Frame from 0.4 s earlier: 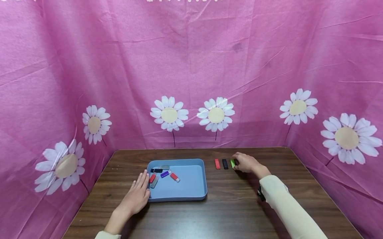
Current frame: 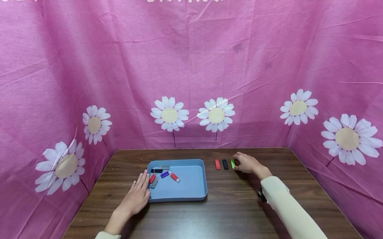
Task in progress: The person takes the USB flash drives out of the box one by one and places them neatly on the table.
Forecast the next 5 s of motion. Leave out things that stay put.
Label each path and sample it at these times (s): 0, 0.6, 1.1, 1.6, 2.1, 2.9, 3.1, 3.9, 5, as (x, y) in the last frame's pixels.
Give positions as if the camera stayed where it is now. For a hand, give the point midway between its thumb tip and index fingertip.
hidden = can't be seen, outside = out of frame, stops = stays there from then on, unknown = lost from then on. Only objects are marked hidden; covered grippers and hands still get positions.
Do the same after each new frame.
right hand: (237, 165) (236, 165) (226, 165) (214, 166) (203, 168) (185, 170) (180, 171) (169, 171) (162, 177)

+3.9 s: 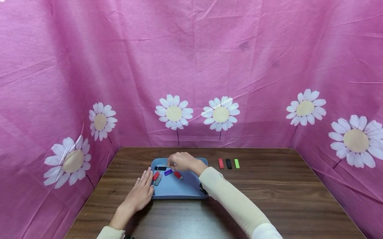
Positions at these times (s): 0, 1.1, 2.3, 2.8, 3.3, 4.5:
black USB flash drive: (160, 169) (160, 168) (165, 171) (166, 173) (166, 174) (169, 172)
right hand: (173, 169) (166, 175) (166, 175) (167, 177) stops

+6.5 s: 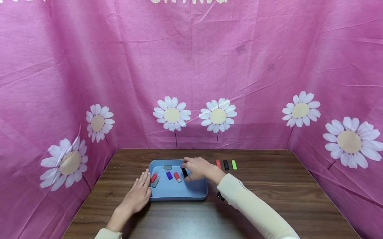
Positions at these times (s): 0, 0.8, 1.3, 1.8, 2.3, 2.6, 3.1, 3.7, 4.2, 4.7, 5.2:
black USB flash drive: (184, 173) (198, 169) (207, 167) (216, 166) (225, 166) (230, 166) (235, 164) (241, 163) stops
right hand: (186, 176) (199, 172) (208, 170) (218, 168) (227, 168) (231, 168) (238, 167) (244, 166) stops

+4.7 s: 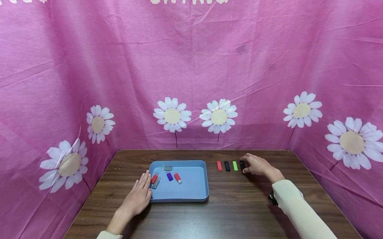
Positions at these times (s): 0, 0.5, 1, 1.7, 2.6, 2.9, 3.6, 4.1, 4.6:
right hand: (247, 168) (247, 169) (248, 168) (249, 166) (219, 164) (206, 166) (189, 170) (183, 172) (181, 175)

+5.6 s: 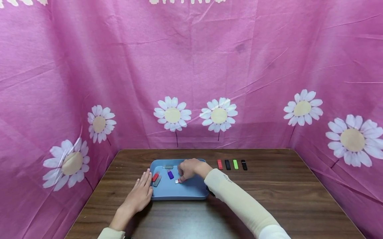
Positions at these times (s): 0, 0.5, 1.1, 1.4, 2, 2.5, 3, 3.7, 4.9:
red USB flash drive with silver plug: (180, 180) (183, 176) (183, 174) (183, 173) (184, 173) (187, 173) (191, 172) (201, 172) (216, 176)
right hand: (184, 180) (184, 175) (185, 178) (185, 178) (185, 178) (188, 177) (193, 177) (202, 176) (219, 178)

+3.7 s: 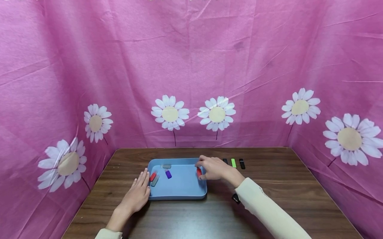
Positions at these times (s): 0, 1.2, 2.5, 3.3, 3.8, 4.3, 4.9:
red USB flash drive with silver plug: (199, 171) (215, 176) (220, 182) stops
right hand: (201, 175) (217, 177) (223, 185) (223, 186) (224, 186) (225, 182) (223, 179)

